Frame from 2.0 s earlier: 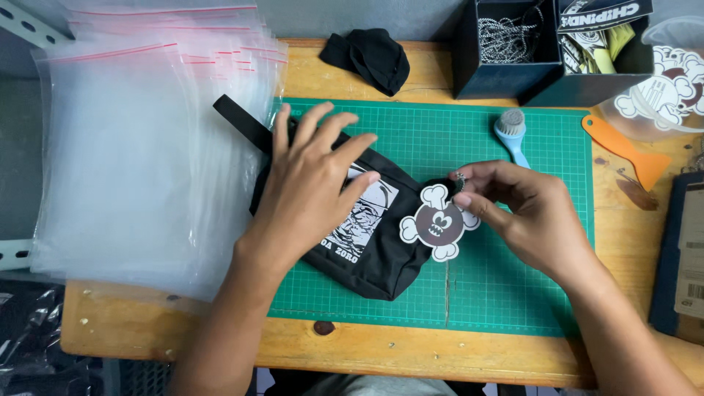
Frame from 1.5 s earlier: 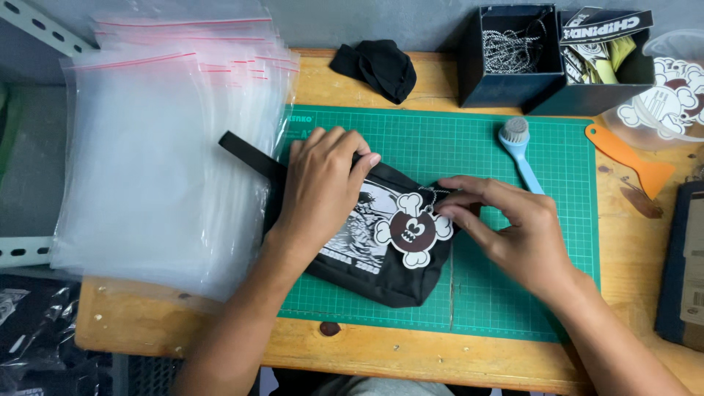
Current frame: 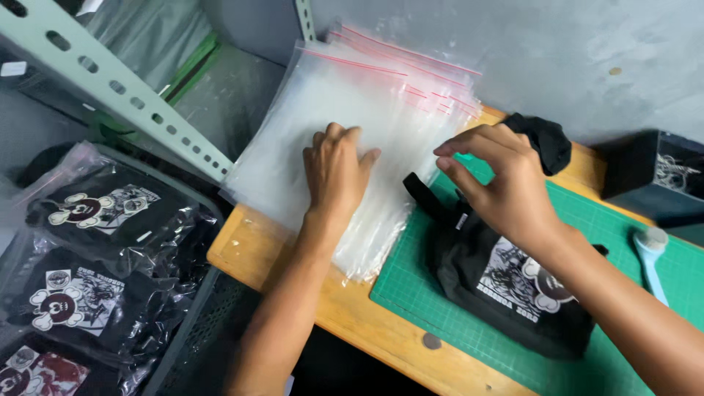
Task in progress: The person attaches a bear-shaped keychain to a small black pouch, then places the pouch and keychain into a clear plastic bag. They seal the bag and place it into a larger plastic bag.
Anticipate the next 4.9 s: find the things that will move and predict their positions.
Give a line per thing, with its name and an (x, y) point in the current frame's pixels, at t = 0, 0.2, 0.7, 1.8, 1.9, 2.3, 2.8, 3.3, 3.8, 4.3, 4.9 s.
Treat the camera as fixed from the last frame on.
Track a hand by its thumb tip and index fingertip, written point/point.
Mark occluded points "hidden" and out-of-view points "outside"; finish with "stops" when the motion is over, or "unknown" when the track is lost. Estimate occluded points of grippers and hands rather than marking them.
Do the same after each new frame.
black printed pouch: (515, 280) (515, 280) (515, 280) (515, 280) (515, 280) (518, 276) (510, 250) (489, 253) (507, 237) (507, 218) (510, 233)
skull-and-bones keychain tag: (552, 285) (552, 285) (552, 285) (552, 285) (552, 285) (552, 285) (567, 272) (573, 292) (615, 303) (593, 302) (629, 307)
clear zip bag: (321, 148) (321, 146) (400, 124) (492, 118) (482, 117) (457, 103) (456, 104) (477, 117) (479, 111) (469, 98) (464, 111)
left hand: (375, 152)/(359, 144) (364, 147)/(360, 150) (383, 138)/(397, 135) (488, 147)/(523, 157) (486, 144)/(509, 166) (444, 128)/(482, 93) (449, 146)/(481, 101) (461, 156)/(455, 104) (478, 135)/(495, 111) (488, 145)/(504, 129) (474, 213)/(497, 169)
right hand: (441, 160)/(441, 157) (403, 135)/(399, 133) (488, 104)/(478, 103) (560, 140)/(550, 134) (543, 149)/(545, 133) (504, 234)/(508, 204) (513, 219)/(505, 208) (500, 215)/(474, 193) (513, 191)/(500, 188) (536, 164)/(531, 132) (522, 173)/(512, 168)

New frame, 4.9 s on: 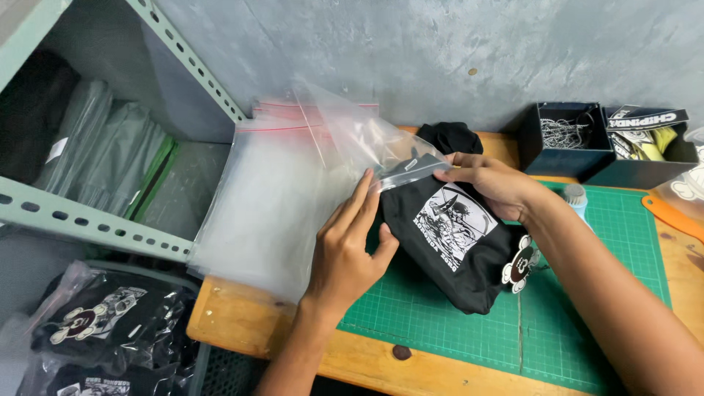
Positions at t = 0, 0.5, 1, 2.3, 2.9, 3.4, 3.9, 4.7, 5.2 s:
black printed pouch: (449, 229) (433, 243) (427, 240) (423, 255) (421, 248) (428, 245) (423, 244) (434, 255) (432, 255)
skull-and-bones keychain tag: (520, 264) (491, 300) stops
clear zip bag: (363, 141) (358, 159) (364, 161) (381, 199) (374, 201) (396, 209) (385, 194) (403, 210) (410, 206)
left hand: (380, 224)/(380, 183) (375, 225)/(360, 221) (384, 237)/(361, 201) (395, 280)/(380, 266) (413, 279)/(360, 234) (432, 291)/(406, 257) (417, 292)/(398, 291) stops
right hand: (436, 174)/(433, 171) (419, 184)/(415, 177) (417, 177)/(413, 161) (444, 213)/(448, 194) (431, 212)/(432, 174) (454, 242)/(449, 189) (469, 236)/(489, 209) (458, 164)/(461, 173) (452, 159)/(447, 162)

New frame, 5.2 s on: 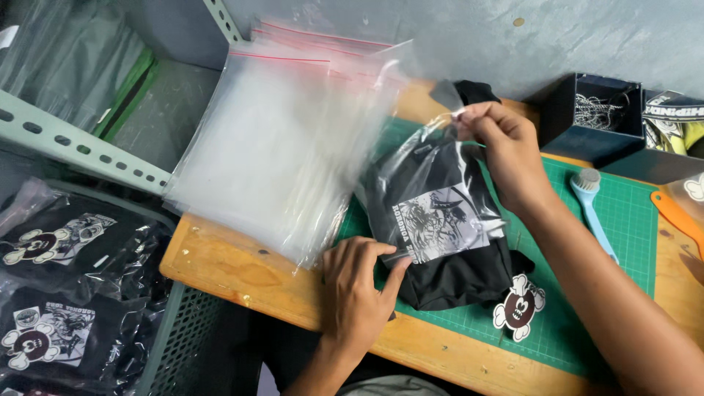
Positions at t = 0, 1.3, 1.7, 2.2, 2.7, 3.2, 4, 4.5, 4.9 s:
black printed pouch: (436, 220) (430, 197) (427, 194) (422, 188) (409, 183) (408, 179) (406, 173) (417, 179) (406, 188)
skull-and-bones keychain tag: (518, 308) (493, 261) (492, 261) (467, 249) (450, 232) (437, 219) (431, 216) (445, 230) (444, 228)
clear zip bag: (416, 165) (404, 171) (406, 173) (401, 170) (393, 171) (401, 175) (406, 177) (423, 193) (412, 196)
left hand: (407, 257)/(392, 254) (431, 277)/(414, 246) (426, 274)/(417, 243) (436, 279)/(415, 242) (426, 272)/(409, 238) (418, 266)/(410, 247) (412, 267)/(408, 251) (429, 284)/(436, 272) (451, 297)/(440, 270)
right hand: (469, 119)/(463, 122) (500, 266)/(509, 231) (500, 256)/(520, 235) (488, 252)/(504, 241) (478, 259)/(464, 227) (468, 243)/(486, 199) (478, 260)/(492, 201) (475, 237)/(494, 204) (484, 229)/(494, 201)

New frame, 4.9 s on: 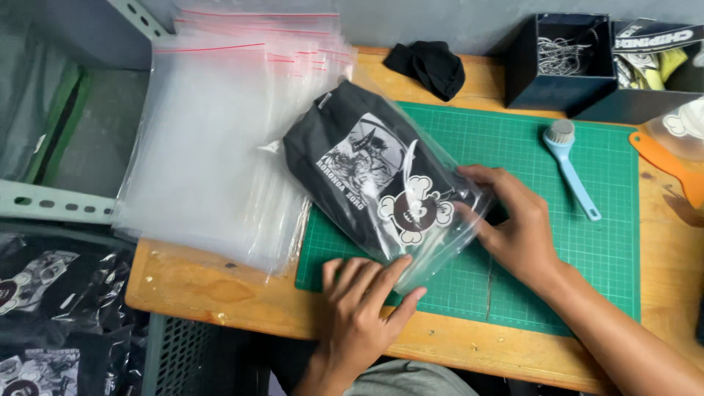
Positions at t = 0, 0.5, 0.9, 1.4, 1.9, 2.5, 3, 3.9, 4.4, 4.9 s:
skull-and-bones keychain tag: (415, 209) (421, 206) (420, 222) (420, 222) (420, 222) (413, 215) (409, 201) (415, 185) (416, 177) (421, 166)
clear zip bag: (380, 178) (379, 180) (382, 183) (382, 183) (382, 183) (376, 184) (374, 180) (379, 175) (384, 174) (385, 165)
small square logo sticker: hidden hidden hidden hidden (591, 73) (471, 253) (396, 216) (405, 209) (401, 204) (411, 195)
left hand: (425, 285)/(410, 259) (521, 232)/(516, 220) (628, 84)/(619, 94) (630, 64)/(655, 48) (611, 70)/(603, 69) (441, 281)/(421, 278) (429, 271)/(424, 271) (450, 251)/(439, 255) (434, 255)/(439, 263) (434, 235)/(453, 235)
right hand: (455, 206)/(462, 174) (612, 103)/(611, 101) (643, 66)/(633, 65) (641, 49)/(650, 56) (612, 85)/(610, 82) (489, 257)/(484, 244) (429, 240)/(412, 210) (481, 241)/(452, 202) (474, 230)/(462, 218) (462, 237)/(464, 253)

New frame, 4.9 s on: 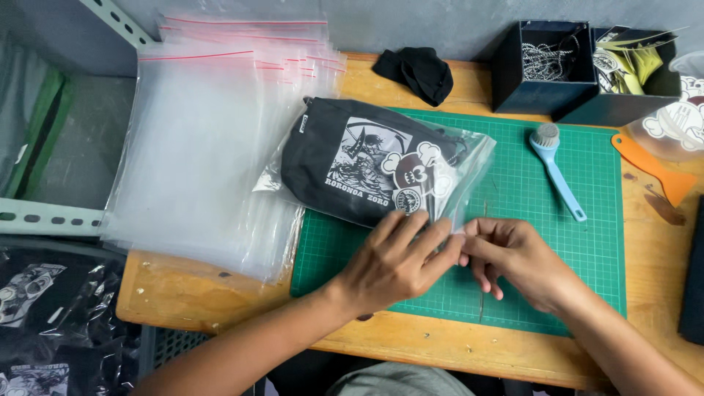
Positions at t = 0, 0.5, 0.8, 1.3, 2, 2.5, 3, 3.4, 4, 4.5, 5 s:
black printed pouch: (370, 163) (364, 158) (365, 159) (364, 157) (367, 162) (367, 168) (373, 174) (374, 184) (382, 203) stops
skull-and-bones keychain tag: (416, 172) (414, 162) (415, 166) (414, 161) (416, 166) (418, 171) (424, 177) (427, 186) (434, 202) (435, 206) (437, 208)
clear zip bag: (381, 171) (379, 169) (383, 169) (381, 168) (384, 173) (385, 178) (389, 185) (392, 194) (398, 209) stops
small square logo sticker: (407, 200) (406, 192) (409, 194) (409, 189) (413, 194) (415, 199) (420, 206) (424, 217) (430, 231) stops
left hand: (432, 241)/(450, 240) (441, 223)/(439, 230) (431, 221)/(430, 226) (416, 218)/(411, 229) (423, 222)/(416, 236) (428, 231)/(418, 242) (434, 240)/(424, 250) (439, 256)/(429, 266) (451, 271)/(432, 286) stops
right hand: (457, 240)/(459, 256) (454, 249)/(468, 263) (458, 252)/(471, 265) (462, 244)/(470, 261) (464, 235)/(476, 256) (474, 221)/(475, 239) (476, 217)/(487, 236) (486, 207)/(489, 225) (493, 200)/(499, 220) (499, 190)/(495, 210) (497, 200)/(497, 223)

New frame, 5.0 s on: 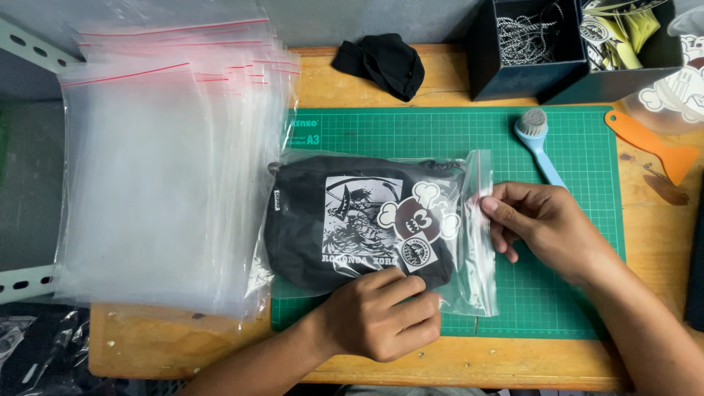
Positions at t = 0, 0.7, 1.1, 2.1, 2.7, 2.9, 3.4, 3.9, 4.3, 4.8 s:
skull-and-bones keychain tag: (418, 218) (419, 216) (419, 214) (424, 219) (405, 213) (397, 210) hidden hidden hidden (420, 210)
clear zip bag: (378, 228) (379, 228) (379, 225) (388, 223) (386, 216) (383, 213) (382, 209) (380, 210) (379, 214) (381, 216)
left hand: (438, 302)/(422, 319) (440, 300)/(421, 316) (437, 300)/(420, 316) (445, 294)/(435, 306) (391, 225)/(377, 154) (389, 226)/(375, 159) (378, 212)/(377, 159) (375, 209)/(384, 163) (396, 245)/(385, 172) (400, 250)/(384, 161)
right hand: (483, 201)/(485, 226) (479, 231)/(492, 249) (485, 217)/(493, 233) (490, 192)/(498, 211) (378, 240)/(371, 171) (378, 238)/(369, 171) (384, 230)/(372, 171) (384, 228)/(363, 180) (403, 221)/(382, 169) (510, 150)/(501, 156)

